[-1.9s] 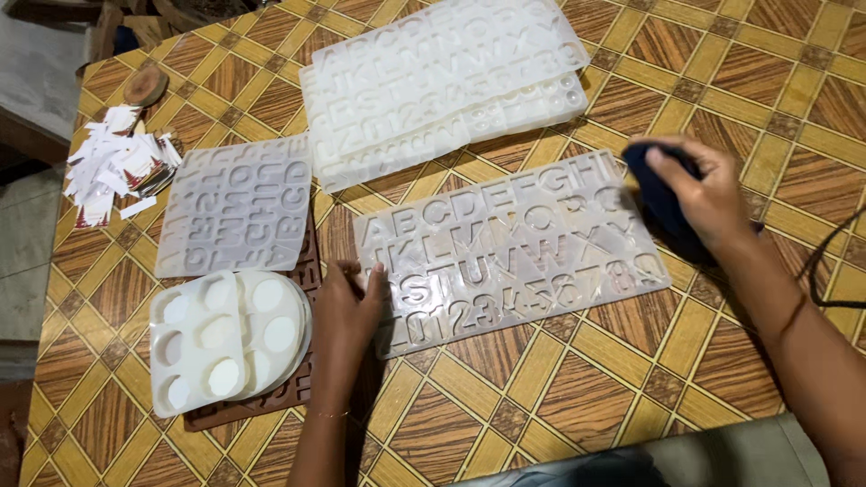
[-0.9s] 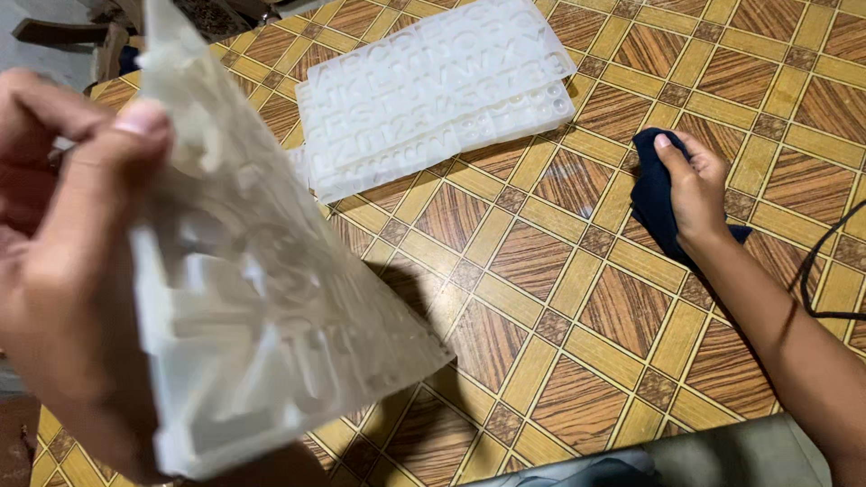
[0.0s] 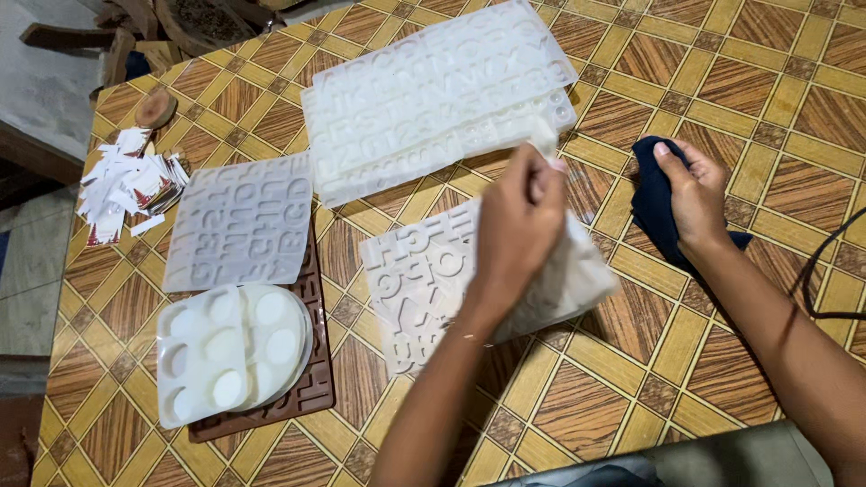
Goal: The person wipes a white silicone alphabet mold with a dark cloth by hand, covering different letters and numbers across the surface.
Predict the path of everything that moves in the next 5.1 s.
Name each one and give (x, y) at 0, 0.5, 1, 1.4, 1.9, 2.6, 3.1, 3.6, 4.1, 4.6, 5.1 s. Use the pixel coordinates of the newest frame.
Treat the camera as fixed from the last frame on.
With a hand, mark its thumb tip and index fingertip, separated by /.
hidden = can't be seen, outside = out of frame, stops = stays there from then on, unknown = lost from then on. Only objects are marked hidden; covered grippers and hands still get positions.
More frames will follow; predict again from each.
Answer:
translucent white silicone alphabet mold: (480, 277) (508, 265) (480, 262) stops
dark navy cloth: (658, 203) (659, 201) (662, 215) (655, 232) (649, 223) (651, 227) (661, 228) (665, 236) (671, 233) (701, 229) (624, 239)
left hand: (553, 176)/(549, 192) (621, 239)/(618, 236) (541, 326)/(543, 274) (540, 327)/(545, 278) (541, 326)/(543, 280) (541, 324)/(543, 279) (539, 323)/(541, 277) (528, 319)/(531, 275) (528, 318)/(530, 276) (526, 320)/(529, 276) (521, 322)/(513, 323)
right hand: (657, 148)/(649, 142) (668, 143)/(665, 139) (563, 219)/(545, 206) (568, 283)/(551, 284) (549, 225)/(538, 202) (543, 241)/(539, 244) (559, 209)/(553, 213) (562, 243)/(560, 235) (572, 234)/(576, 236) (610, 179)/(606, 177) (525, 274)/(513, 258)

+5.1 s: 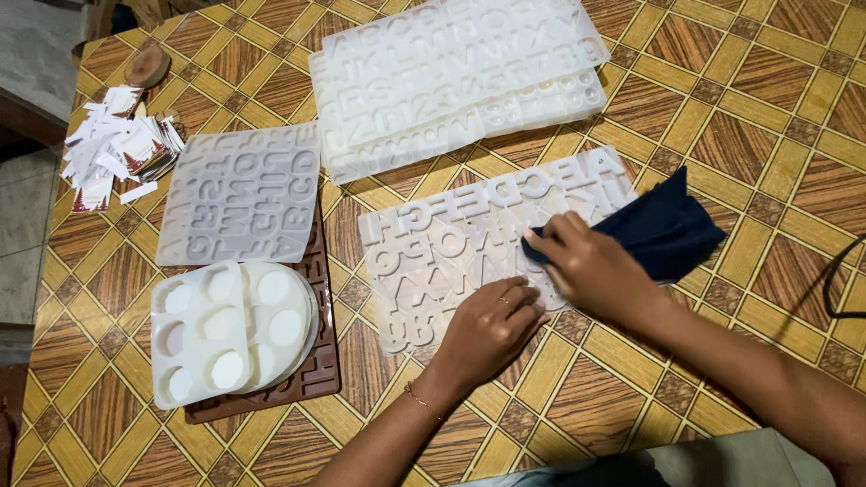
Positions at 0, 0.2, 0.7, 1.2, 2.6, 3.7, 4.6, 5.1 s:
dark navy cloth: (656, 233) (658, 232) (665, 235) (652, 231) (730, 187) (616, 218) (603, 224) (588, 218)
left hand: (543, 314)/(533, 315) (544, 309)/(533, 314) (544, 310)/(533, 313) (564, 339)/(551, 334) (555, 334)/(543, 334) (417, 245)/(410, 208) (420, 243)/(417, 206) (424, 243)/(418, 214)
right hand: (547, 264)/(535, 247) (562, 268)/(548, 261) (549, 247)/(551, 256) (549, 285)/(516, 280) (678, 268)/(666, 276) (478, 203)/(472, 189) (497, 307)/(487, 308) (446, 222)/(447, 213)

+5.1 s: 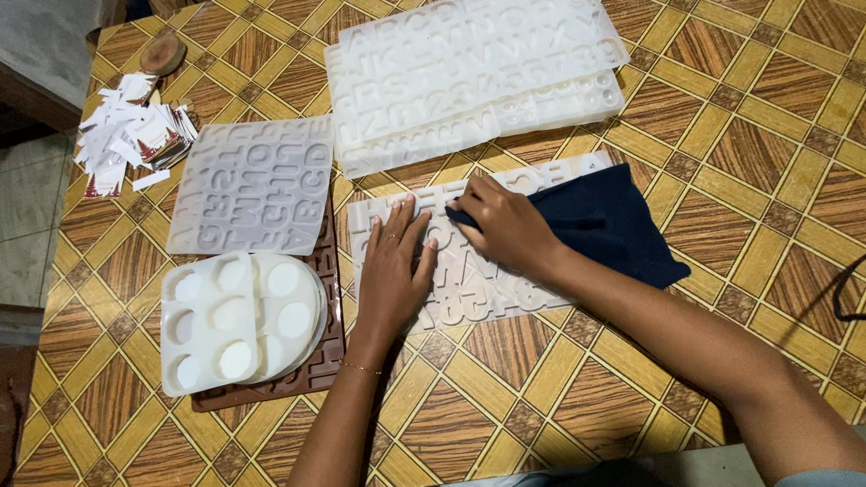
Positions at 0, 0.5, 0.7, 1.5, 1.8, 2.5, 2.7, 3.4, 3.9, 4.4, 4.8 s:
dark navy cloth: (602, 223) (604, 224) (606, 224) (604, 224) (604, 224) (605, 224) (605, 224) (593, 221) (554, 225) (550, 231) (545, 241)
left hand: (436, 242)/(431, 212) (437, 243)/(430, 213) (436, 243)/(430, 213) (437, 242)/(431, 212) (437, 243)/(431, 213) (437, 243)/(431, 213) (437, 243)/(431, 213) (390, 226)/(387, 206) (396, 231)/(383, 199) stops
right hand: (458, 222)/(459, 212) (467, 231)/(471, 214) (470, 220)/(473, 212) (464, 219)/(468, 211) (462, 220)/(467, 208) (463, 222)/(466, 207) (462, 222)/(468, 209) (452, 196)/(453, 190) (421, 240)/(422, 238) (448, 297)/(449, 298) (475, 335)/(477, 335)

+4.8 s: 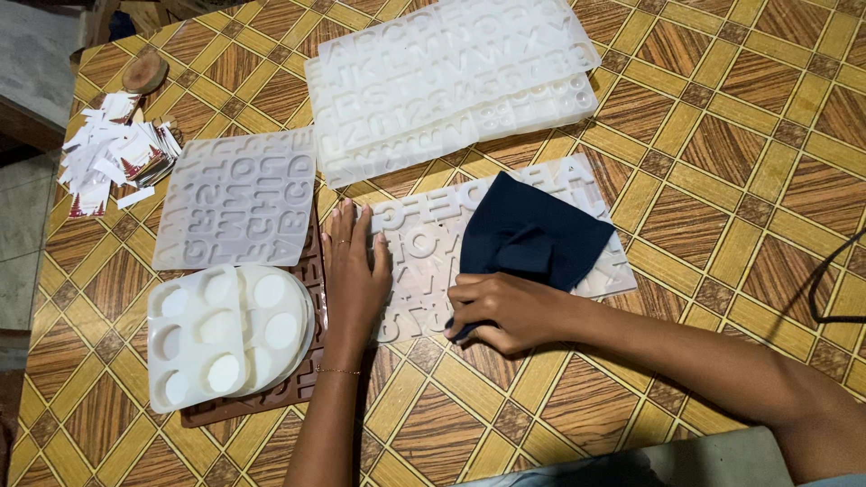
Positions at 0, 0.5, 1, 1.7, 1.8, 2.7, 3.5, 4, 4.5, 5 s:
dark navy cloth: (525, 241) (525, 244) (535, 241) (531, 216) (524, 223) (496, 222) (500, 234) (497, 252) (492, 229) (487, 237)
left hand: (382, 236)/(369, 208) (382, 236)/(368, 207) (382, 237)/(370, 208) (379, 238)/(370, 222) (363, 236)/(360, 244) (343, 238)/(332, 240) stops
right hand: (460, 336)/(462, 336) (475, 338)/(467, 342) (515, 337)/(522, 337) (523, 253)/(516, 256) (485, 244)/(482, 236) (382, 248)/(369, 246) (405, 308)/(396, 310) (449, 356)/(440, 371) (353, 223)/(339, 210) (375, 273)/(361, 262)

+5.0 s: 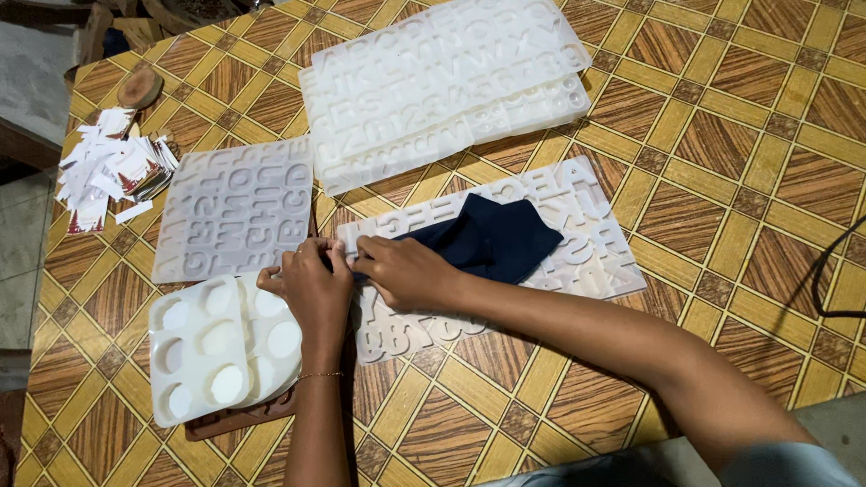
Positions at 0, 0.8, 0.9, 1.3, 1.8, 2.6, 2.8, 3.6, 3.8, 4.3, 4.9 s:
dark navy cloth: (484, 239) (489, 250) (492, 250) (511, 213) (533, 192) (531, 210) (528, 211) (541, 240) (543, 221) (545, 163) (539, 186)
left hand: (339, 251)/(328, 252) (338, 248)/(329, 252) (339, 247)/(329, 252) (339, 248)/(329, 254) (338, 246)/(329, 253) (340, 247)/(330, 254) (340, 246)/(330, 254) (338, 247)/(328, 254) (336, 249)/(331, 256) (345, 253)/(332, 254) (389, 248)/(372, 213)
right hand: (374, 280)/(360, 270) (454, 355)/(445, 363) (465, 352)/(454, 362) (527, 249)/(532, 258) (443, 209)/(437, 201) (437, 277)/(437, 275) (436, 296)/(435, 297) (477, 369)/(460, 342) (485, 339)/(473, 325) (474, 220)/(467, 181) (462, 257)/(461, 255)

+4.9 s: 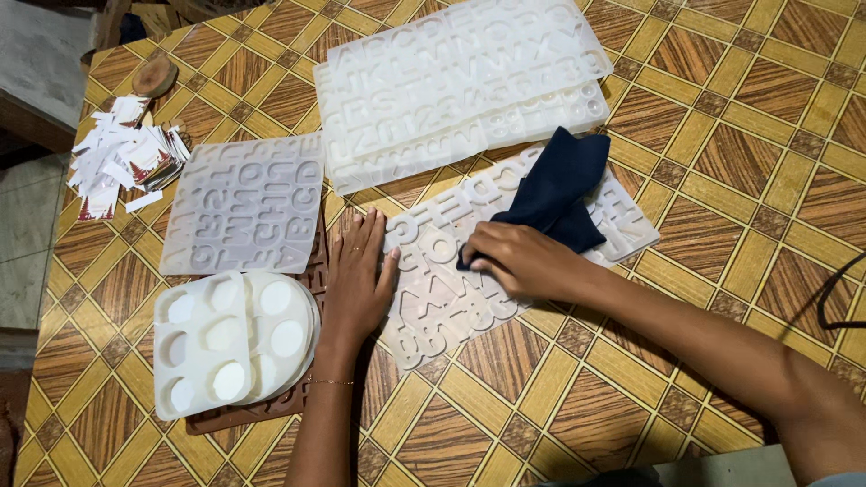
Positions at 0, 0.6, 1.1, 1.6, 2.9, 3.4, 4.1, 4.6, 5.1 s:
dark navy cloth: (555, 196) (557, 204) (557, 207) (560, 217) (531, 222) (531, 222) (521, 218) (643, 129) (596, 188)
left hand: (399, 251)/(383, 214) (399, 250)/(383, 214) (398, 250)/(383, 214) (402, 252)/(390, 218) (441, 269)/(437, 235) stops
right hand: (472, 264)/(471, 262) (504, 308)/(507, 310) (531, 326)/(532, 328) (517, 307)/(513, 312) unknown

